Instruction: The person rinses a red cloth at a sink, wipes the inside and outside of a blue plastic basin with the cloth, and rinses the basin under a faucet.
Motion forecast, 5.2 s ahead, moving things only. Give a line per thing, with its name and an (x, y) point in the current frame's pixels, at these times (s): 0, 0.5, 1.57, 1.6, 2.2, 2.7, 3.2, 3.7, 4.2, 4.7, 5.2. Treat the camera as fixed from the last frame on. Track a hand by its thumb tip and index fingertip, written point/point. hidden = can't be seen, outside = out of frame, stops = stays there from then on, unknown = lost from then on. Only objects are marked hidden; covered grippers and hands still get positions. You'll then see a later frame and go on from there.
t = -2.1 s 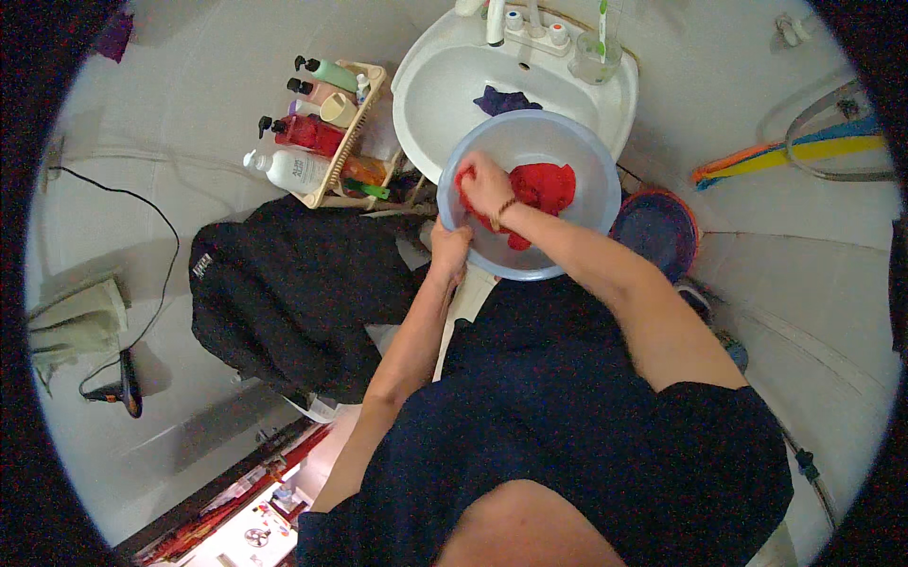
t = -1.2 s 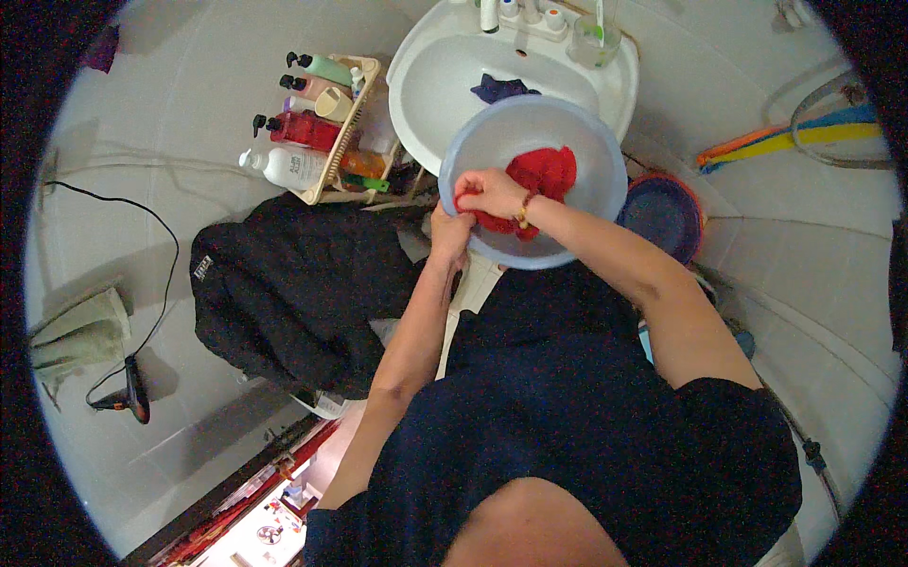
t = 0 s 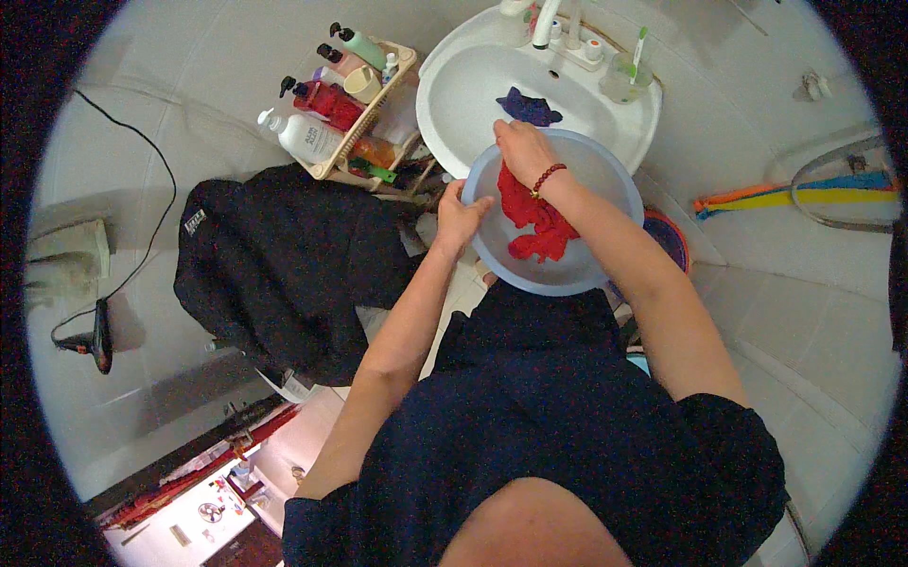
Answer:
light blue plastic basin: (552, 211) (554, 212) (554, 198) (555, 199) (558, 186) (556, 192) (551, 190) (547, 188) (550, 188) (552, 198) (544, 195)
red cloth: (532, 217) (551, 208) (553, 191) (553, 191) (559, 189) (525, 190) (545, 188) (544, 183) (545, 187) (528, 199) (541, 200)
left hand: (485, 210)/(478, 193) (485, 216)/(481, 199) (462, 186)/(476, 182) (463, 186)/(477, 182) (469, 186)/(477, 187) (469, 183)/(480, 182) (463, 175)/(479, 174) (463, 176)/(478, 176) (465, 178)/(482, 181) (467, 181)/(483, 179) (455, 174)/(472, 173)
right hand: (505, 139)/(505, 136) (466, 195)/(467, 192) (482, 207)/(479, 204) (483, 199)/(480, 196) (483, 178)/(481, 177) (509, 142)/(508, 138) (492, 146)/(497, 144) (493, 142)/(494, 145) (485, 157)/(486, 157) (520, 149)/(513, 142) (494, 227)/(484, 213)

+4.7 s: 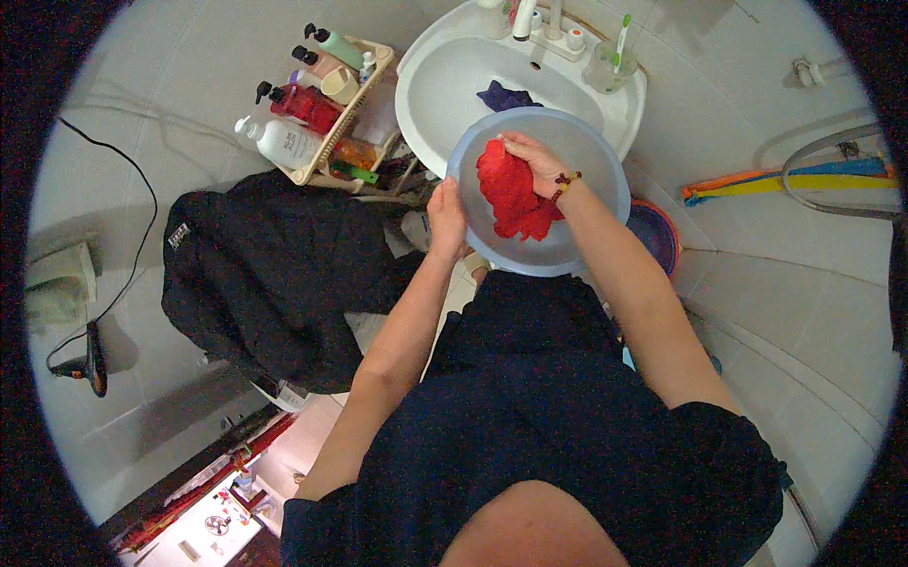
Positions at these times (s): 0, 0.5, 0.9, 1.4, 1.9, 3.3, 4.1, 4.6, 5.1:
light blue plastic basin: (538, 191) (529, 188) (535, 179) (537, 188) (529, 174) (537, 179) stops
red cloth: (514, 193) (527, 193) (521, 175) (507, 182) (526, 176) (528, 175) (502, 169) (523, 175) (524, 178)
left hand: (450, 178)/(467, 175) (438, 172)/(455, 169) (447, 173)/(463, 169) (460, 174)/(459, 181) (458, 185)/(458, 187) (463, 181)/(468, 194) (467, 193)/(472, 204) stops
right hand: (503, 143)/(495, 136) (480, 224)/(469, 210) (476, 147)/(482, 138) (503, 146)/(524, 144) (474, 181)/(470, 171) (469, 147)/(478, 140) (490, 124)/(505, 123) (475, 142)/(488, 134) (475, 145)/(485, 139)

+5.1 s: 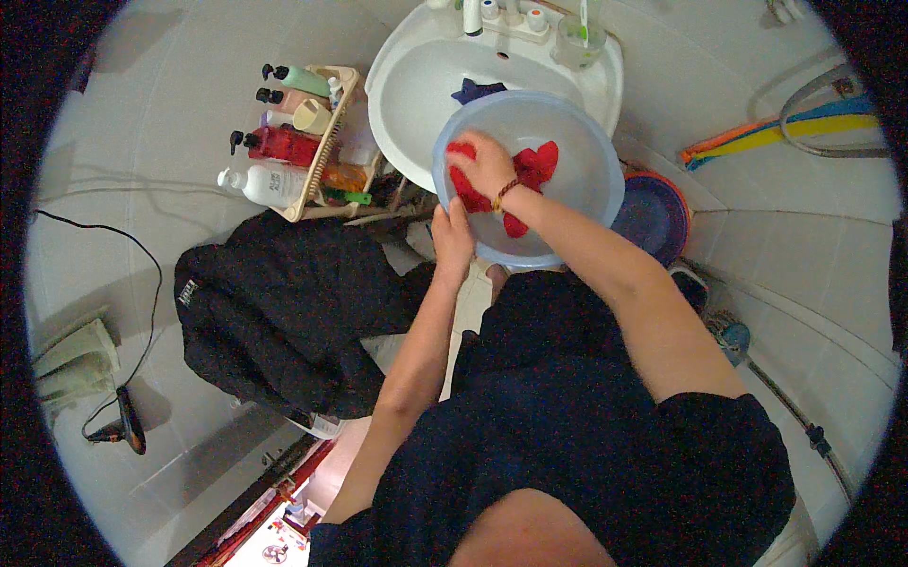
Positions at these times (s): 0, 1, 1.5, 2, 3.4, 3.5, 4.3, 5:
light blue plastic basin: (528, 179) (526, 180) (527, 179) (528, 182) (511, 185) (510, 183) (515, 193) (524, 186)
red cloth: (511, 176) (489, 181) (494, 185) (501, 182) (485, 169) (487, 185) (511, 190) (497, 184)
left hand: (455, 200)/(461, 208) (462, 210)/(465, 208) (463, 218)/(464, 208) (464, 218)/(464, 207) (451, 232)/(437, 214) (448, 227)/(436, 206) (446, 206)/(442, 183) (456, 210)/(457, 188)
right hand: (454, 153)/(464, 144) (464, 134)/(475, 130) (455, 147)/(465, 141) (457, 145)/(466, 139) (479, 128)/(481, 122) (448, 165)/(449, 156) (456, 213)/(453, 207) (457, 156)/(463, 148)

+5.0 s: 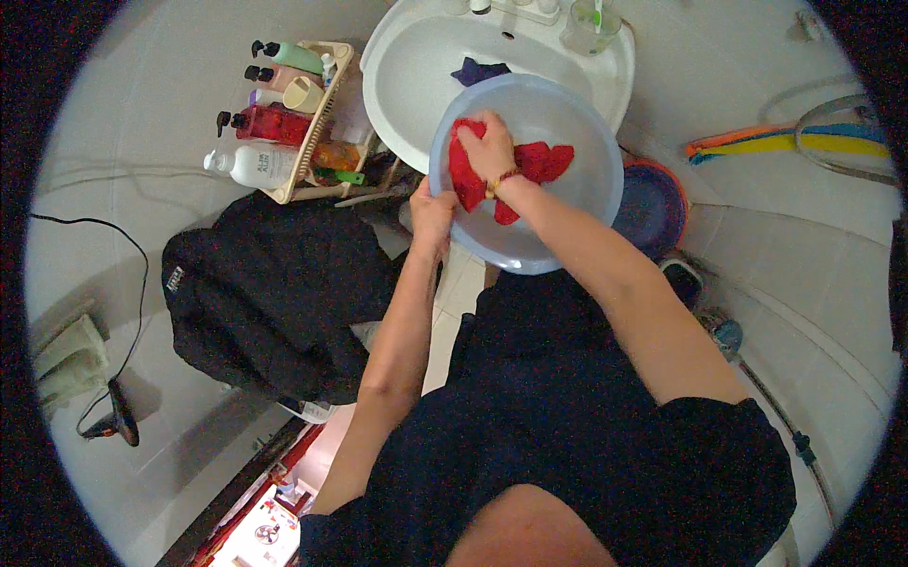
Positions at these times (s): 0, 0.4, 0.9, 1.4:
red cloth: (497, 169) (515, 174) (483, 163) (501, 187)
left hand: (453, 195)/(455, 172) (452, 194)/(453, 170) (442, 202)/(443, 200) (417, 178)/(429, 177)
right hand: (456, 139)/(463, 131) (455, 167)/(455, 158) (460, 129)/(466, 121) (440, 177)/(441, 168)

